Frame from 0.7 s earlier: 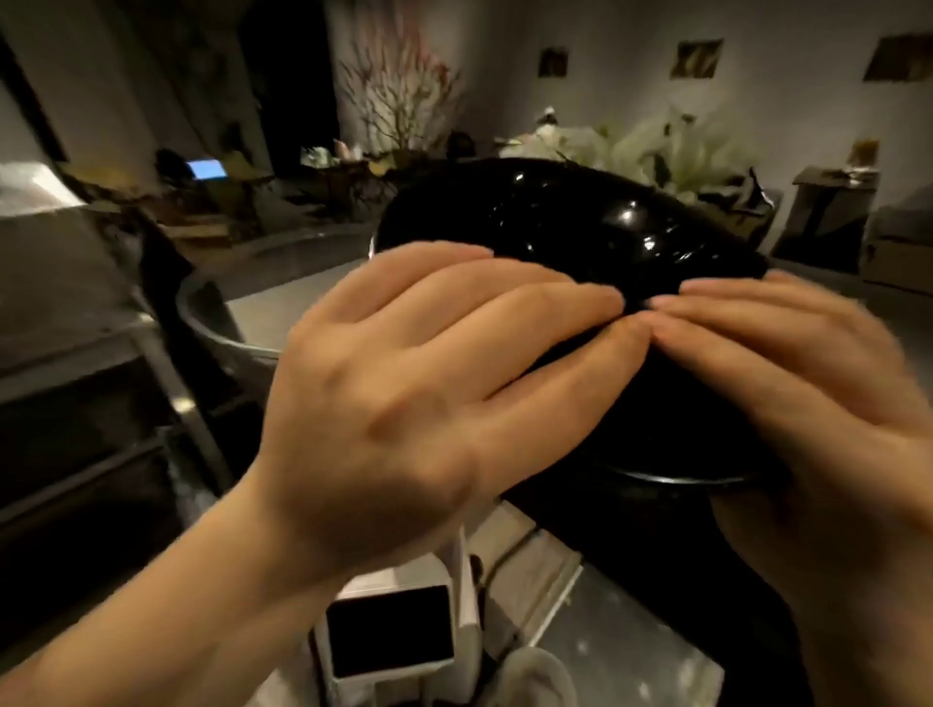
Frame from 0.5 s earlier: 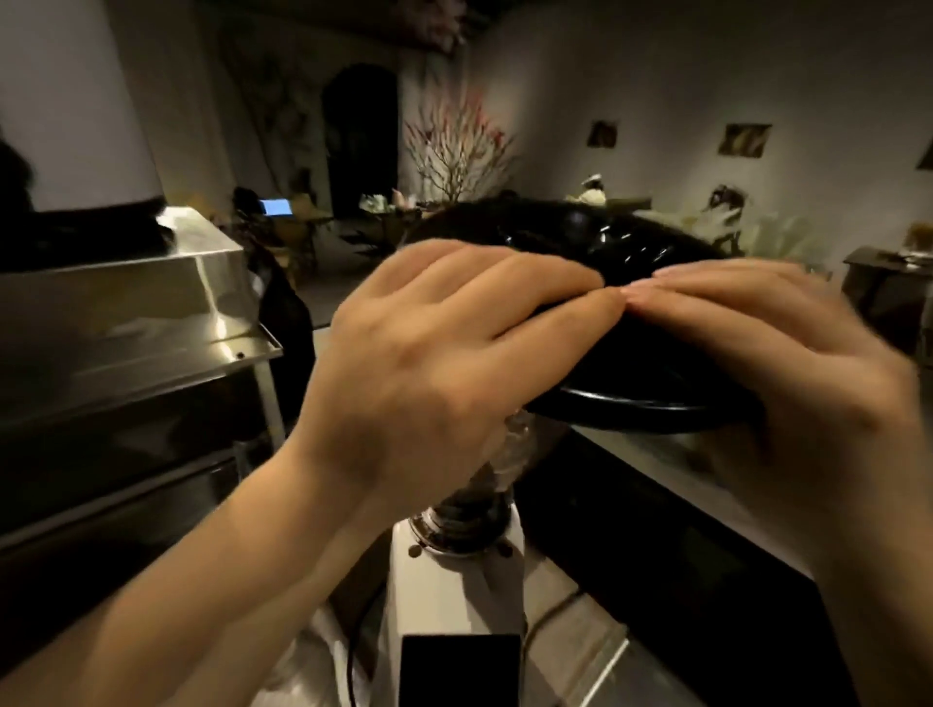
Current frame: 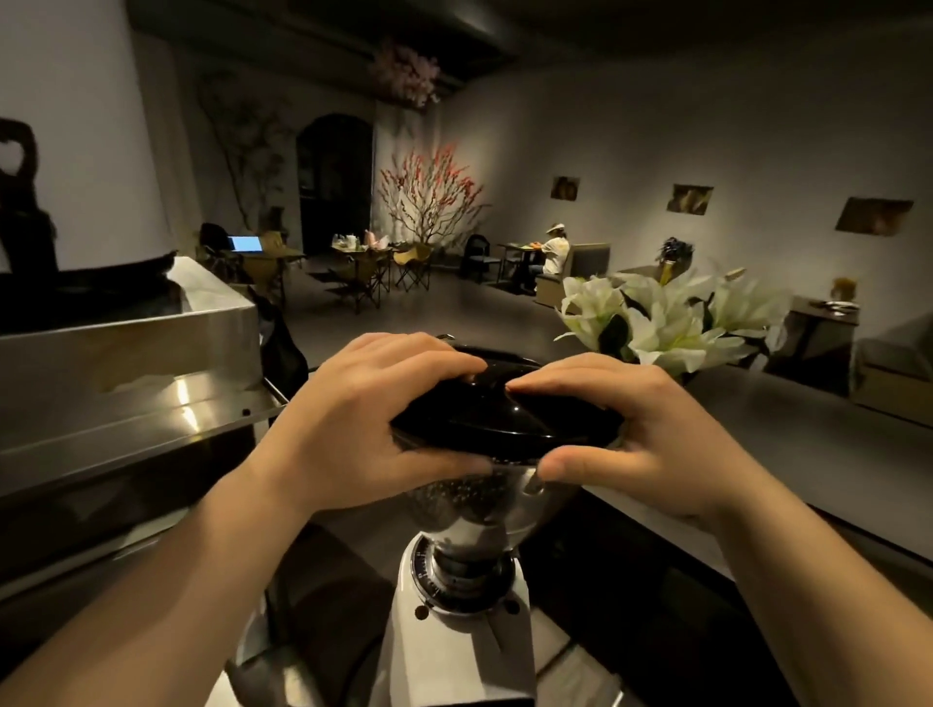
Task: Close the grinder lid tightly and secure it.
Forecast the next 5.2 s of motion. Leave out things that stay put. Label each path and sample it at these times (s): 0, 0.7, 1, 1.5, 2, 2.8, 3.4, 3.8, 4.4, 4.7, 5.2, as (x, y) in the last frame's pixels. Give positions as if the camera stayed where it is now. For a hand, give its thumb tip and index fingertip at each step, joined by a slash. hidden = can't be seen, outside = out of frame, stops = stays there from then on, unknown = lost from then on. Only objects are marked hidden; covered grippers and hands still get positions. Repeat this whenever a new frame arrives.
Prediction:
round glossy black grinder lid: (496, 401) (494, 384) (489, 386) (487, 385) (474, 384) (468, 392) (474, 387) (481, 391) stops
left hand: (486, 460)/(479, 363) (468, 418)/(478, 384) (471, 379)/(471, 358) (393, 373)/(409, 344) (390, 390)/(416, 358) (383, 388)/(415, 379) (380, 391)/(410, 381) (380, 392)/(410, 377) (371, 390)/(416, 376) stops
right hand: (541, 461)/(515, 381) (528, 461)/(504, 392) (532, 446)/(509, 385) (425, 450)/(456, 406) (452, 432)/(465, 387) (425, 435)/(441, 384) (450, 455)/(471, 387) (502, 441)/(509, 388) (519, 453)/(508, 386) (416, 435)/(452, 386) (404, 416)/(442, 372)

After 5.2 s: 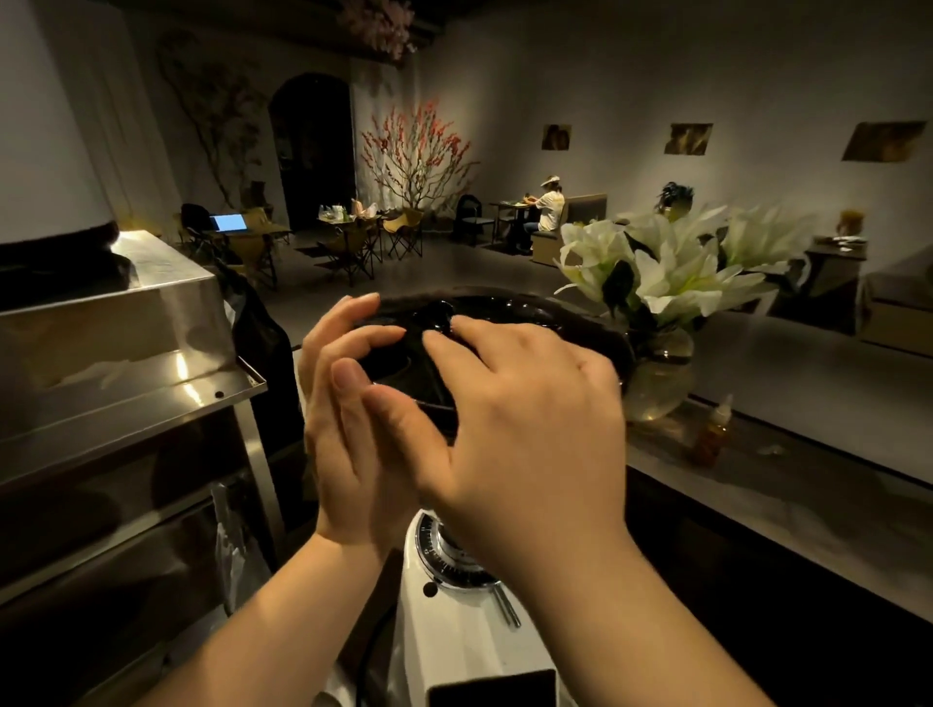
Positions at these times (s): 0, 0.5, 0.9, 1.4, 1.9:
left hand: (340, 361)/(399, 339) (471, 430)/(432, 369) (467, 433)/(427, 368) (468, 434)/(428, 373) (489, 452)/(431, 379)
right hand: (381, 386)/(427, 333) (531, 515)/(525, 486) (522, 550)/(538, 540) (529, 540)/(543, 529) (525, 517)/(522, 523)

